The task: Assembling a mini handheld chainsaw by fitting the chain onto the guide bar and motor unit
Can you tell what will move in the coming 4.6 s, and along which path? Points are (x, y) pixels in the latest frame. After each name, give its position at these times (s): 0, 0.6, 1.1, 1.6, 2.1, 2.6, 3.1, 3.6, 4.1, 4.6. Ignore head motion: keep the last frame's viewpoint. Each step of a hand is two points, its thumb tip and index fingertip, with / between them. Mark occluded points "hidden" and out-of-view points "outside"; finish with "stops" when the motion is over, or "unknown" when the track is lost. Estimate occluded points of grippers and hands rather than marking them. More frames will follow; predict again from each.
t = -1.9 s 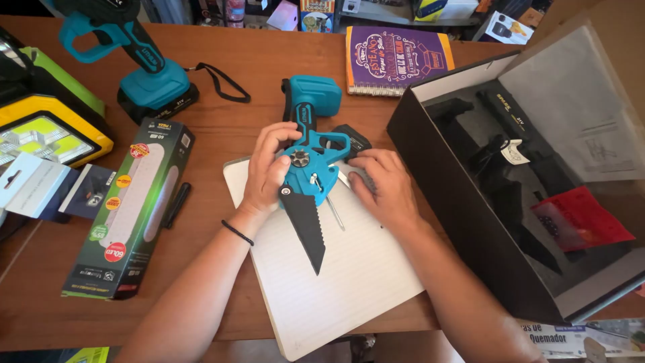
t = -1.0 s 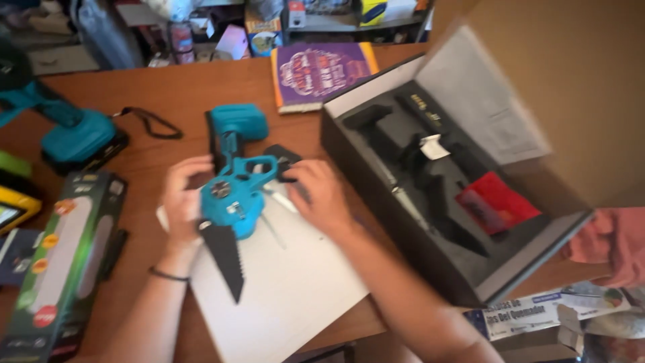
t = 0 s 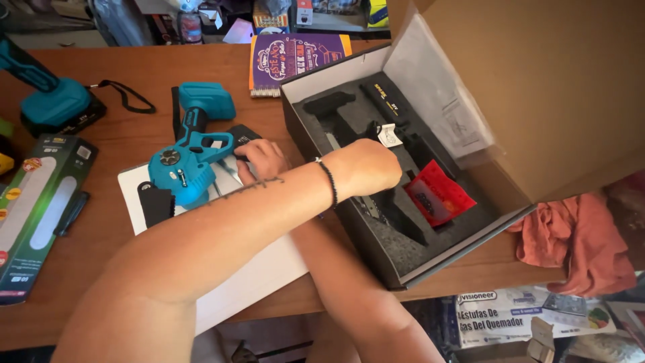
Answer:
grey SPARK guide bar: hidden hidden (391, 167) (255, 93) (171, 113) (211, 106) (193, 105) (183, 97) (184, 105) (130, 56)
black saw chain loop: hidden hidden (388, 165) (263, 85) (174, 109) (217, 112) (200, 123) (187, 96) (187, 114) (157, 106)
left hand: (385, 173)/(379, 181) (384, 179)/(374, 187) (382, 168)/(386, 160) (259, 86)/(250, 67) (171, 85)/(154, 82) (200, 86)/(187, 82) (171, 83)/(158, 73) (157, 104)/(146, 91) (194, 127)/(201, 123) (135, 67)/(144, 92)
right hand: (238, 164)/(234, 153) (238, 164)/(235, 152) (244, 170)/(243, 156) (240, 159)/(236, 150) (251, 141)/(241, 136) (221, 169)/(229, 144) (251, 138)/(244, 138) (249, 106)/(244, 108) (197, 98)/(208, 94) (187, 98)/(183, 73)

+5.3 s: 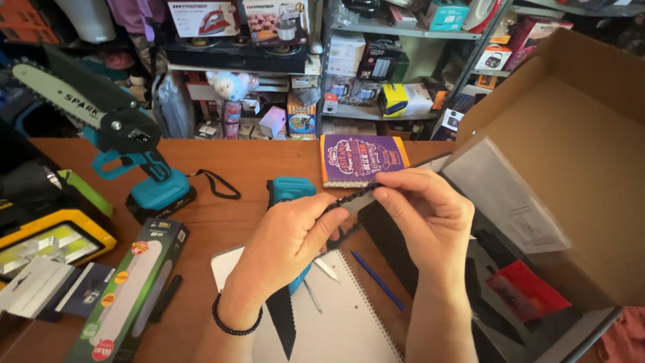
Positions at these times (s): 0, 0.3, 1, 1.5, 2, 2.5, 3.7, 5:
grey SPARK guide bar: (343, 207) (339, 208) (336, 208) (334, 208) (326, 207) (323, 217) (378, 196) (432, 193)
black saw chain loop: (345, 214) (341, 217) (341, 222) (339, 221) (336, 215) (330, 222) (374, 194) (429, 188)
left hand: (343, 213)/(329, 232) (338, 207)/(328, 236) (329, 196)/(334, 229) (330, 193)/(333, 227) (323, 189)/(331, 202) (339, 197)/(324, 177) (353, 221)/(353, 205) (362, 229)/(355, 225)
right hand: (378, 190)/(382, 180) (374, 193)/(379, 183) (370, 194)/(379, 167) (364, 196)/(369, 172) (353, 203)/(363, 179) (349, 201)/(357, 185) (407, 172)/(399, 170) (469, 186)/(469, 182)

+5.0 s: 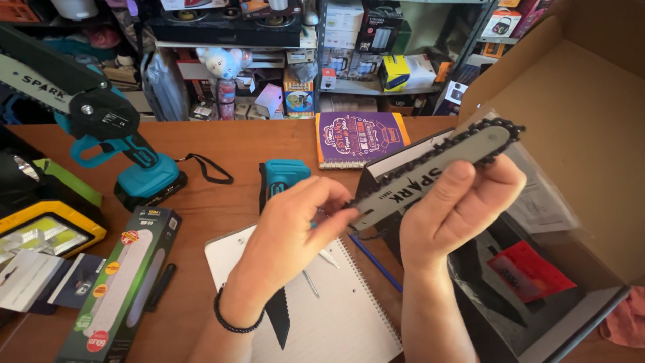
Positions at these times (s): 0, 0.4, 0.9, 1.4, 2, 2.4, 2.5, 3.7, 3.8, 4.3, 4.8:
grey SPARK guide bar: (428, 175) (425, 183) (445, 165) (434, 157) (392, 167) (392, 168) (391, 167) (385, 170) (384, 170) (368, 179) (371, 181)
black saw chain loop: (425, 169) (423, 175) (441, 161) (422, 154) (385, 164) (386, 168) (386, 168) (377, 169) (375, 169) (361, 178) (364, 179)
left hand: (354, 216)/(346, 211) (344, 206)/(336, 209) (358, 220)/(353, 210) (336, 224)/(329, 220) (355, 216)/(350, 200) (350, 218)/(355, 182) (350, 219)/(355, 185) (338, 216)/(352, 169) (340, 220)/(349, 164) (336, 210)/(337, 162) (341, 212)/(342, 164)
right hand: (469, 167)/(470, 162) (457, 183)/(477, 176) (440, 172)/(485, 149) (443, 152)/(468, 132) (406, 165)/(430, 132) (405, 165)/(429, 132) (405, 165)/(429, 133) (397, 167)/(420, 134) (397, 168)/(418, 134) (376, 178)/(393, 141) (381, 172)/(395, 143)

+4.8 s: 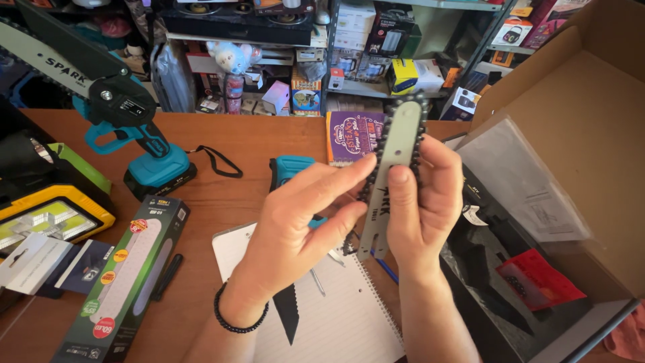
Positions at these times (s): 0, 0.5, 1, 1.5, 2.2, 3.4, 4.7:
grey SPARK guide bar: (391, 179) (398, 179) (392, 180) (397, 180) (419, 174) (448, 176) (484, 174)
black saw chain loop: (385, 177) (392, 177) (386, 178) (392, 178) (413, 172) (444, 172) (480, 168)
left hand: (360, 209)/(366, 161) (367, 209)/(369, 176) (364, 203)/(366, 186) (370, 208)/(364, 199) (377, 217)/(375, 204) (390, 231)/(395, 199) (395, 238)/(399, 225)
right hand: (402, 171)/(416, 143) (410, 173)/(428, 146) (405, 174)/(423, 147) (410, 172)/(429, 147) (440, 164)/(459, 143) (476, 166)/(496, 148) (514, 171)/(543, 153)

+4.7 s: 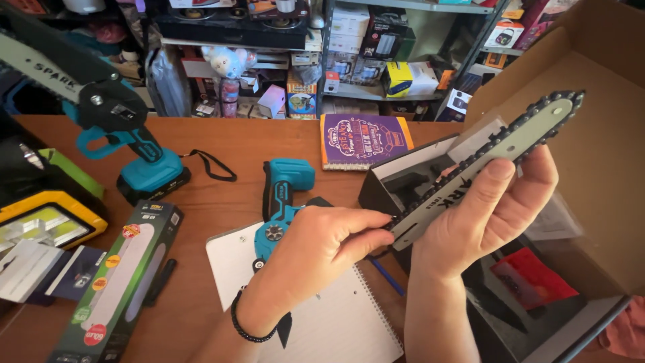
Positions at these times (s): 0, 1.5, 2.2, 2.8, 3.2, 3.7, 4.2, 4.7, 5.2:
grey SPARK guide bar: (477, 173) (366, 94) (321, 84) (327, 88) (329, 89) (325, 86) (326, 88) (339, 94) (350, 98)
black saw chain loop: (473, 167) (365, 104) (321, 96) (327, 100) (329, 100) (326, 98) (326, 100) (339, 103) (350, 106)
left hand: (389, 239)/(393, 226) (345, 196)/(349, 194) (311, 186)/(318, 170) (316, 188)/(324, 169) (318, 188)/(326, 175) (314, 189)/(320, 173) (312, 190)/(320, 172) (315, 191)/(320, 181) (313, 190)/(318, 173)
right hand: (506, 170)/(534, 151) (381, 173)/(399, 129) (354, 182)/(354, 144) (356, 179)/(356, 152) (360, 181)/(360, 154) (352, 184)/(362, 148) (350, 192)/(358, 153) (348, 199)/(354, 175) (344, 199)/(351, 185)

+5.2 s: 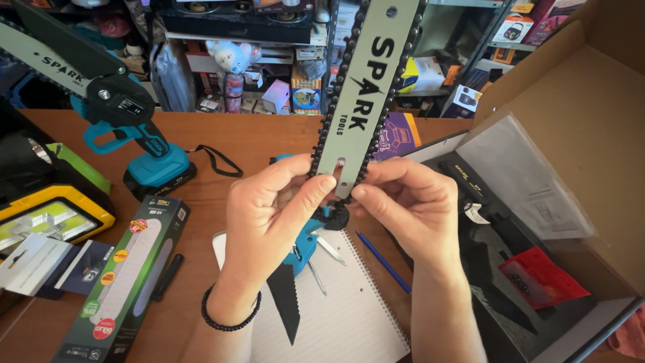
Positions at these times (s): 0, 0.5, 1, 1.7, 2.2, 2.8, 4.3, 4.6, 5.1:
grey SPARK guide bar: (365, 91) (423, 104) (396, 90) (379, 91) (435, 111) (438, 131) (430, 125) (442, 115) (437, 121)
black saw chain loop: (365, 99) (427, 114) (403, 98) (379, 97) (434, 118) (437, 136) (430, 130) (441, 121) (434, 127)
left hand: (327, 183)/(332, 167) (328, 175)/(333, 167) (325, 169)/(334, 161) (318, 163)/(327, 157) (337, 178)/(346, 171) (333, 184)/(340, 179) (345, 180)/(348, 179) (365, 208)/(373, 186) (360, 239)/(370, 203)
right hand: (357, 193)/(364, 179) (354, 185)/(369, 185) (348, 184)/(374, 170) (338, 189)/(354, 162) (398, 168)/(403, 178) (415, 165)/(402, 187) (378, 165)/(364, 189) (415, 149)/(407, 177) (415, 154)/(400, 168)

